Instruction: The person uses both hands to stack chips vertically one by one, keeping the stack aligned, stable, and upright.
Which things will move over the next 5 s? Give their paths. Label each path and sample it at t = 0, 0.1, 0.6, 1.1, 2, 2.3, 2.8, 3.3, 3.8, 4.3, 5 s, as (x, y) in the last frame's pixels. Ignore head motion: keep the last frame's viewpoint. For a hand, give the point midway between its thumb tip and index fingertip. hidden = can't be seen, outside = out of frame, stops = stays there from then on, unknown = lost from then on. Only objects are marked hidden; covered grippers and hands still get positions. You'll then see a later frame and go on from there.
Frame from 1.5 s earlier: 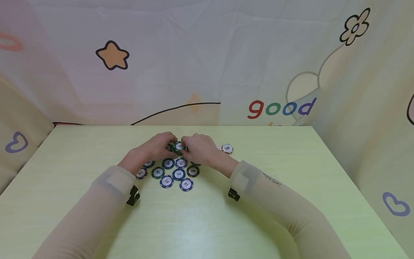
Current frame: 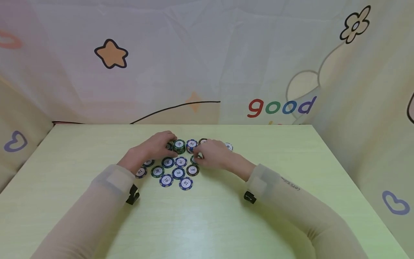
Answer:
green poker chip: (195, 160) (195, 160) (199, 160) (202, 161) (197, 157) (190, 153) (184, 149) (181, 145) stops
right hand: (197, 159) (197, 159) (203, 159) (204, 161) (199, 156) (193, 152) (188, 149) (185, 148) (186, 147) (184, 146) (191, 150)

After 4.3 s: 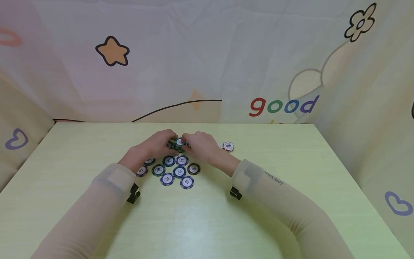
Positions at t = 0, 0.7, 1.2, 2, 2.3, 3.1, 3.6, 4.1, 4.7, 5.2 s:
brown poker chip: (194, 168) (194, 168) (194, 168) (202, 165) (205, 163) (207, 163) (210, 148) (208, 143) stops
left hand: (181, 146) (181, 145) (186, 144) (201, 144) (202, 145) stops
right hand: (185, 144) (193, 149) (202, 163) (207, 165) (208, 162) (210, 162) (213, 149) (211, 144) stops

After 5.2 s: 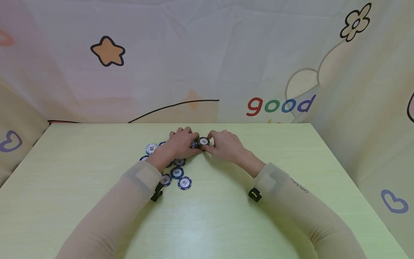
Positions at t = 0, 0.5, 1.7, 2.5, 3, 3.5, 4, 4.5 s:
purple poker chip: (185, 183) (185, 183) (185, 183) (191, 175) (195, 169) (198, 166) stops
left hand: (201, 145) (201, 145) (190, 145) stops
right hand: (208, 143) (207, 142) (193, 177) (198, 173) (201, 168) (203, 165) (199, 164) (199, 164)

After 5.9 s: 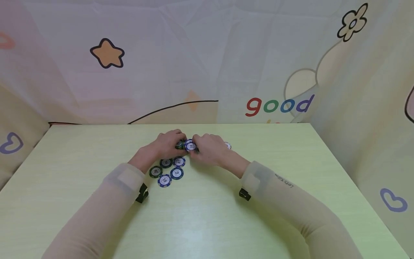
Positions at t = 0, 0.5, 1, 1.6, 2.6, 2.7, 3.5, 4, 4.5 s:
purple poker chip: (179, 162) (179, 162) (179, 162) (179, 162) (179, 162) (179, 162) (188, 163) (192, 161) (193, 161)
right hand: (196, 148) (196, 147) (195, 146) (195, 145) (191, 164) (192, 163) (197, 162) stops

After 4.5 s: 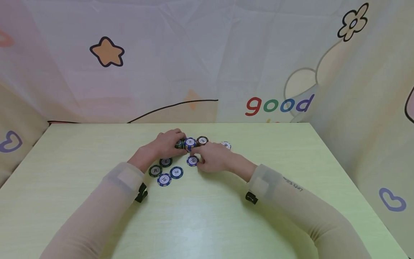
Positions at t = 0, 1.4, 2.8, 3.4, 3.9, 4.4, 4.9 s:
purple poker chip: (193, 160) (192, 148) (190, 143) stops
left hand: (189, 145) (189, 146) (189, 146) (189, 145) (187, 142) (177, 149) (170, 177)
right hand: (195, 159) (195, 148) (194, 144) (194, 143) (195, 141) (195, 145) (196, 146)

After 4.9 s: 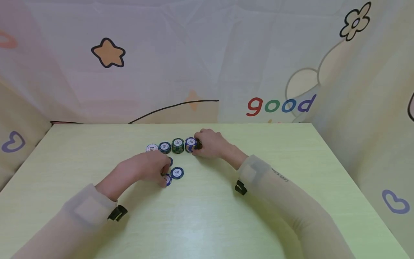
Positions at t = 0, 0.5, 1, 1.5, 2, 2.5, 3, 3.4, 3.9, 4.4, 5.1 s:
purple poker chip: (166, 180) (166, 180) (167, 180) (177, 164) (183, 147) (188, 144) (189, 143) stops
left hand: (170, 178) (169, 180) (169, 178) (179, 164) (184, 148) (189, 145) (191, 143) (190, 143) (192, 143) (192, 142) (166, 154)

